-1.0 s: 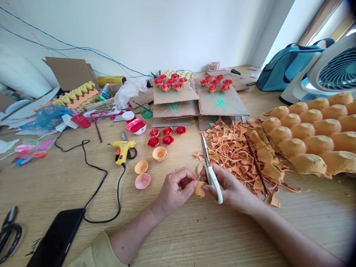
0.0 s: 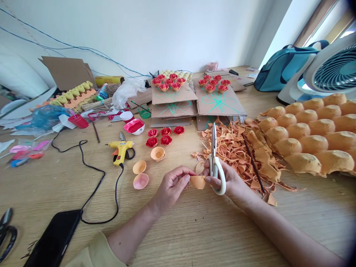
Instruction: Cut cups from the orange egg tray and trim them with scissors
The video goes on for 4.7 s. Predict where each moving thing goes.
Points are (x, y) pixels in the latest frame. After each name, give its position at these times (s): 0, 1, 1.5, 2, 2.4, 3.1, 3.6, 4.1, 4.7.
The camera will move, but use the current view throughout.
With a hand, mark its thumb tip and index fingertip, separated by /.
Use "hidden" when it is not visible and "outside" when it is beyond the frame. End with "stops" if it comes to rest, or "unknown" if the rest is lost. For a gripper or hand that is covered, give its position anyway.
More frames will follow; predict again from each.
white-handled scissors: (215, 160) (217, 156) (215, 157) (217, 159) (217, 158) (215, 159) (205, 167) (200, 175) (200, 177)
orange egg tray cup: (198, 182) (200, 174) (199, 177) (197, 173) (197, 174) (197, 173) (182, 165) stops
left hand: (191, 176)/(196, 178) (193, 177)/(193, 175) (191, 176)/(191, 180) (192, 175)/(194, 177) (189, 173)/(193, 172) (192, 177)/(192, 163) (186, 170)/(183, 155) (183, 168)/(180, 156) (187, 172)/(182, 158)
right hand: (204, 179)/(206, 169) (208, 169)/(207, 163) (206, 171)/(205, 165) (205, 179)/(206, 168) (205, 175)/(206, 167) (202, 177)/(205, 168) (200, 181)/(203, 182) (203, 186)/(210, 189) (203, 189)/(208, 188)

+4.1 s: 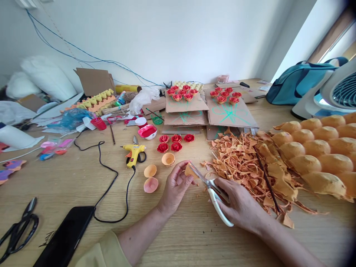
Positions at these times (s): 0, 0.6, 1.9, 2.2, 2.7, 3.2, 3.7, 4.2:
left hand: (194, 175)/(191, 163) (198, 180)/(193, 165) (198, 182)/(192, 166) (194, 177)/(193, 165) (196, 180)/(193, 165) (192, 177)/(192, 163) stops
right hand: (213, 197)/(220, 200) (212, 199)/(218, 199) (211, 200)/(222, 204) (212, 198)/(220, 200) (211, 200)/(220, 201) (212, 199)/(222, 204) (212, 199)/(220, 203) (212, 200)/(223, 207)

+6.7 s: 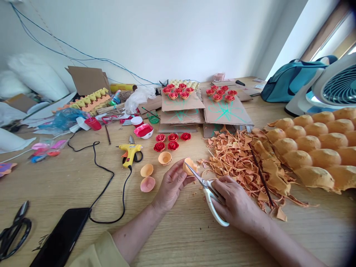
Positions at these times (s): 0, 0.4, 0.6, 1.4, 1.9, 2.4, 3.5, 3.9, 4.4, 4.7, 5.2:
left hand: (186, 173)/(189, 161) (188, 174)/(190, 165) (188, 174)/(187, 162) (193, 177)/(190, 165) (192, 177)/(191, 164) (187, 173)/(188, 160) (188, 173)/(189, 162) (190, 174)/(188, 160) (185, 171)/(187, 159) stops
right hand: (208, 196)/(217, 203) (210, 191)/(216, 197) (208, 189)/(216, 196) (208, 197)/(214, 196) (207, 198)/(217, 201) (209, 196)/(217, 201) (209, 196)/(217, 199) (209, 198)/(218, 202) (207, 195)/(218, 202) (209, 196)/(216, 199) (207, 198)/(217, 203)

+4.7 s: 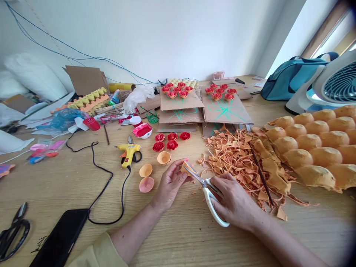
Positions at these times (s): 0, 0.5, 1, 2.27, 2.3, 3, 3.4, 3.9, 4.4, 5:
white-handled scissors: (205, 184) (205, 185) (204, 184) (213, 175) (213, 175) (215, 169) (220, 164) (229, 161) (208, 181) (204, 184)
orange egg tray cup: (186, 168) (185, 168) (186, 168) (186, 167) (186, 167) (189, 177) (200, 191) (199, 185) (187, 173) (186, 174)
left hand: (187, 173)/(187, 161) (185, 172)/(184, 158) (187, 173)/(188, 161) (181, 168)/(187, 158) (181, 168)/(188, 158) (183, 169)/(189, 169) (195, 182)/(199, 183) (199, 187)/(204, 177) (195, 181)/(188, 165) (195, 182)/(186, 168)
right hand: (208, 196)/(216, 199) (207, 198)/(217, 203) (208, 196)/(216, 200) (212, 186)/(219, 194) (212, 186)/(219, 193) (210, 186)/(213, 184) (209, 185)/(211, 172) (215, 178)/(220, 174) (207, 193)/(214, 196) (209, 196)/(213, 196)

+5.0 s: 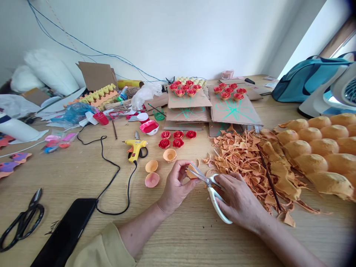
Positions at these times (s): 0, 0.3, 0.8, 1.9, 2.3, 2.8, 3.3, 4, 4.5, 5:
white-handled scissors: (209, 183) (210, 184) (211, 184) (221, 172) (220, 174) (211, 181) (220, 170) (216, 169) stops
orange egg tray cup: (191, 172) (191, 172) (192, 171) (195, 170) (193, 169) (189, 170) (196, 172) (181, 177) stops
left hand: (201, 180)/(192, 166) (201, 180)/(193, 166) (201, 179)/(193, 165) (191, 171)/(199, 162) (187, 165)/(198, 164) (184, 162)/(196, 170) (199, 180)/(193, 168) (182, 184)/(182, 169) (157, 177)/(163, 170) (135, 175)/(147, 164)
right hand: (214, 196)/(218, 196) (214, 196)/(221, 199) (214, 194)/(224, 201) (218, 182)/(224, 190) (217, 184)/(223, 191) (213, 191)/(221, 196) (221, 180)/(229, 189) (218, 182)/(225, 188) (219, 181)/(225, 186) (218, 184)/(222, 184)

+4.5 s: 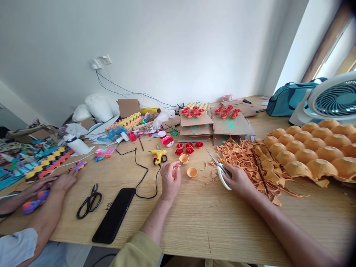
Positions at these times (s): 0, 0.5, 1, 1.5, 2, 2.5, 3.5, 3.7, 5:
white-handled scissors: (217, 165) (219, 167) (223, 165) (222, 164) (221, 164) (219, 169) (233, 184) (223, 185) (219, 188)
orange egg tray cup: (192, 173) (192, 173) (192, 173) (192, 173) (192, 173) (192, 173) (192, 173) (193, 172) (199, 180)
left hand: (178, 168)/(181, 164) (165, 165)/(171, 159) (149, 162)/(154, 157) (155, 162)/(161, 159) (167, 163)/(171, 162) (187, 172)/(190, 171) (186, 172)/(190, 171) (193, 177)/(195, 172) (201, 180)/(200, 182)
right hand: (220, 173)/(225, 177) (220, 176)/(224, 177) (223, 174)/(226, 174) (224, 174)/(226, 175) (224, 174)/(226, 176) (222, 177)/(229, 181) (236, 191)/(244, 192) (228, 191)/(236, 193) (221, 197)/(227, 199)

